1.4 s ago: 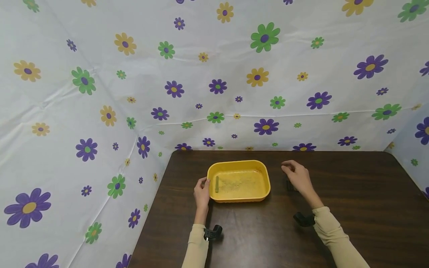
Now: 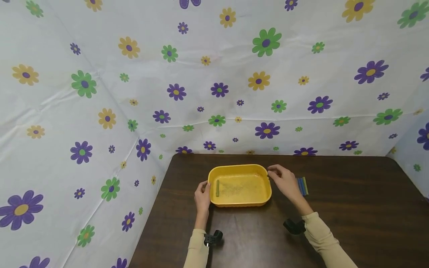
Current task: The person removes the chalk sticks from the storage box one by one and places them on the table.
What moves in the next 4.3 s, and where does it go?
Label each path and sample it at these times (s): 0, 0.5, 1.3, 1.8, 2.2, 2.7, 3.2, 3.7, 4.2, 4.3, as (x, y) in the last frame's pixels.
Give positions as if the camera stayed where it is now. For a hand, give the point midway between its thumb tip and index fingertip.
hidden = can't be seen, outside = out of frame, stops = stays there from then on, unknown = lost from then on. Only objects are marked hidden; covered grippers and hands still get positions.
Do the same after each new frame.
right hand: (269, 171) (251, 173) (226, 176) (220, 180) (219, 182) (217, 181) (215, 182) (213, 183) (211, 187) (211, 188)

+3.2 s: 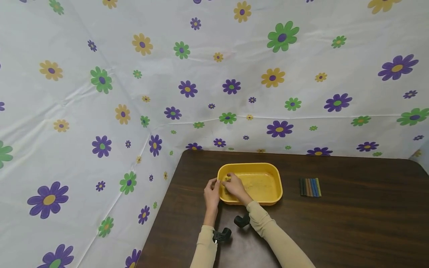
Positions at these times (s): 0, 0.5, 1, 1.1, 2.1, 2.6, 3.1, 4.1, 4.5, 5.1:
yellow-green chalk stick: (225, 186) (224, 186) (222, 186) (223, 186) (241, 180) (258, 175) (277, 172) (309, 179) (319, 183) (324, 185)
right hand: (224, 180) (223, 181) (221, 185) (220, 186) (240, 176) (259, 172) (278, 168) (311, 176) (323, 180) (329, 182)

